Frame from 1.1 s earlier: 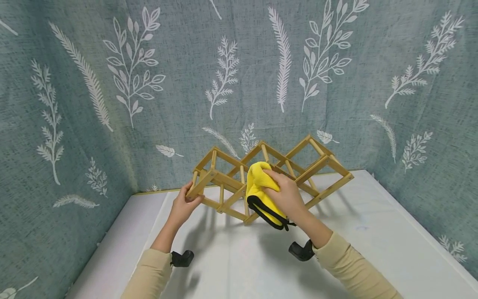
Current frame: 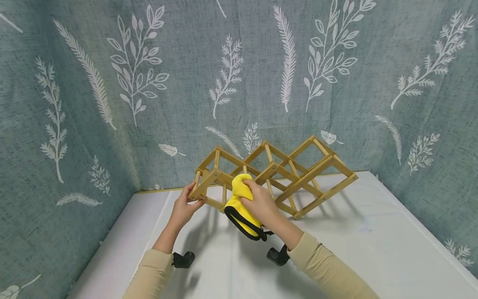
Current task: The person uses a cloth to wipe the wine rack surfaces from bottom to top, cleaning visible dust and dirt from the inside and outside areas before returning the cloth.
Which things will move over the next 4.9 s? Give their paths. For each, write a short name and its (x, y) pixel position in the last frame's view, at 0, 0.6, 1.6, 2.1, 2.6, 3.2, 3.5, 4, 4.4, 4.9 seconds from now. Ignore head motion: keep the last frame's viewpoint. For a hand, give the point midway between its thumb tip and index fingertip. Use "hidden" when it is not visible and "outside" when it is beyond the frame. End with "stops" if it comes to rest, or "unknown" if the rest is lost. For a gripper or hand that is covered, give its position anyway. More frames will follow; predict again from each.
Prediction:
yellow cloth with black trim: (243, 208) (234, 223) (219, 236) (212, 228) (205, 232) (215, 210) (215, 215) (229, 200) (284, 191) (380, 163)
left hand: (195, 190) (193, 187) (191, 184) (191, 184) (187, 182) (185, 181) (186, 181) (187, 182) (192, 188) (195, 189)
right hand: (234, 188) (224, 204) (210, 216) (204, 212) (193, 217) (204, 192) (206, 195) (223, 180) (280, 174) (370, 149)

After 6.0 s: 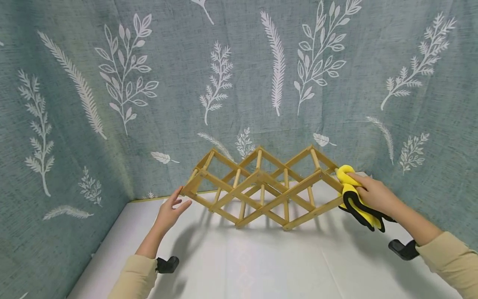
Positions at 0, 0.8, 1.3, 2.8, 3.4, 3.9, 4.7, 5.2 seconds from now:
wooden folding wine rack: (263, 188) (271, 190) (271, 191) (264, 214) (260, 214) stops
yellow cloth with black trim: (356, 198) (358, 230) (356, 235) (351, 227) (312, 266) (306, 240) (304, 254) (307, 243)
left hand: (181, 191) (245, 191) (273, 200) (237, 221) (232, 214) stops
right hand: (343, 179) (340, 214) (337, 219) (348, 211) (296, 278) (284, 236) (292, 270) (292, 234)

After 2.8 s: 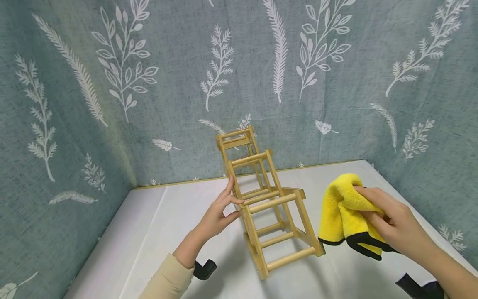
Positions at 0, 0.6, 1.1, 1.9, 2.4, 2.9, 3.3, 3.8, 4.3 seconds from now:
wooden folding wine rack: (263, 201) (259, 201) (257, 200) (256, 198) (257, 199) (256, 199) (257, 199) (256, 199) (252, 201)
yellow cloth with black trim: (350, 214) (309, 251) (304, 226) (301, 240) (305, 229) (307, 223) (299, 210) (298, 211) (271, 216)
left hand: (237, 208) (232, 201) (233, 204) (231, 201) (232, 203) (231, 202) (222, 179) (226, 167) (224, 167)
right hand: (347, 199) (293, 262) (283, 222) (289, 255) (290, 221) (292, 210) (282, 199) (276, 206) (250, 210)

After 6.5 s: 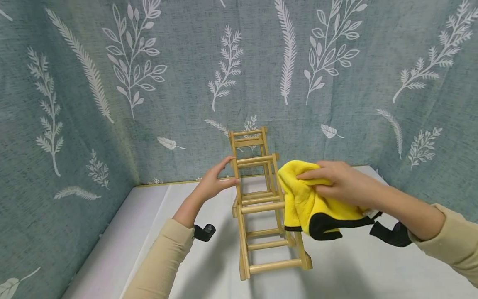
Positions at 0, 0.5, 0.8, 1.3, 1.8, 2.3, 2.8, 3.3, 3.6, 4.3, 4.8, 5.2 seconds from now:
yellow cloth with black trim: (314, 199) (294, 176) (286, 177) (284, 181) (291, 192) (283, 171) (291, 190) (283, 168) (272, 166) (269, 164) (276, 171) (257, 194)
right hand: (298, 180) (277, 164) (269, 173) (267, 176) (273, 181) (267, 166) (271, 183) (266, 165) (253, 161) (249, 162) (256, 165) (238, 195)

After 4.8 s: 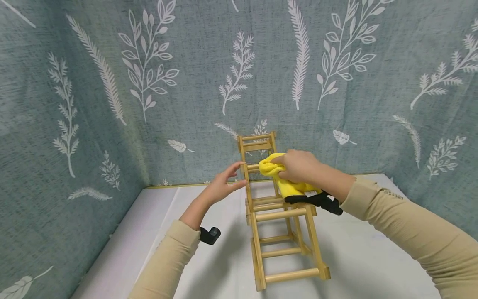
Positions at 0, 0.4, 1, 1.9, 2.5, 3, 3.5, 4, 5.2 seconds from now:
yellow cloth with black trim: (287, 177) (267, 200) (284, 175) (335, 196) (291, 152) (285, 149) (286, 152) (279, 137) hidden
left hand: (240, 170) (234, 162) (234, 163) (247, 174) (247, 177) (246, 184) stops
right hand: (266, 170) (248, 200) (265, 168) (309, 179) (279, 150) (275, 148) (275, 151) (263, 137) unknown

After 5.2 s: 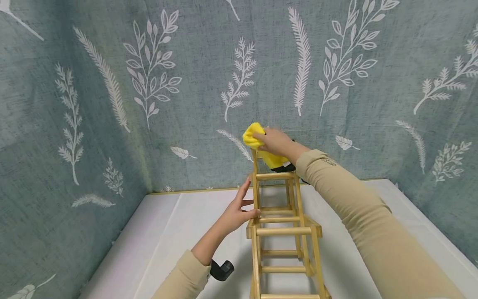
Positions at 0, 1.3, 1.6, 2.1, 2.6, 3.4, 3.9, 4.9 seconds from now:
wooden folding wine rack: (279, 218) (280, 219) (281, 219) (281, 220) (279, 216) (278, 203) (276, 201) (280, 194)
yellow cloth with black trim: hidden (301, 139) (355, 169) (359, 226) (359, 225) (379, 224) (380, 228) (349, 253)
left hand: (249, 191) (249, 192) (241, 196) (254, 235) (241, 231) (207, 198) (205, 223) (199, 203)

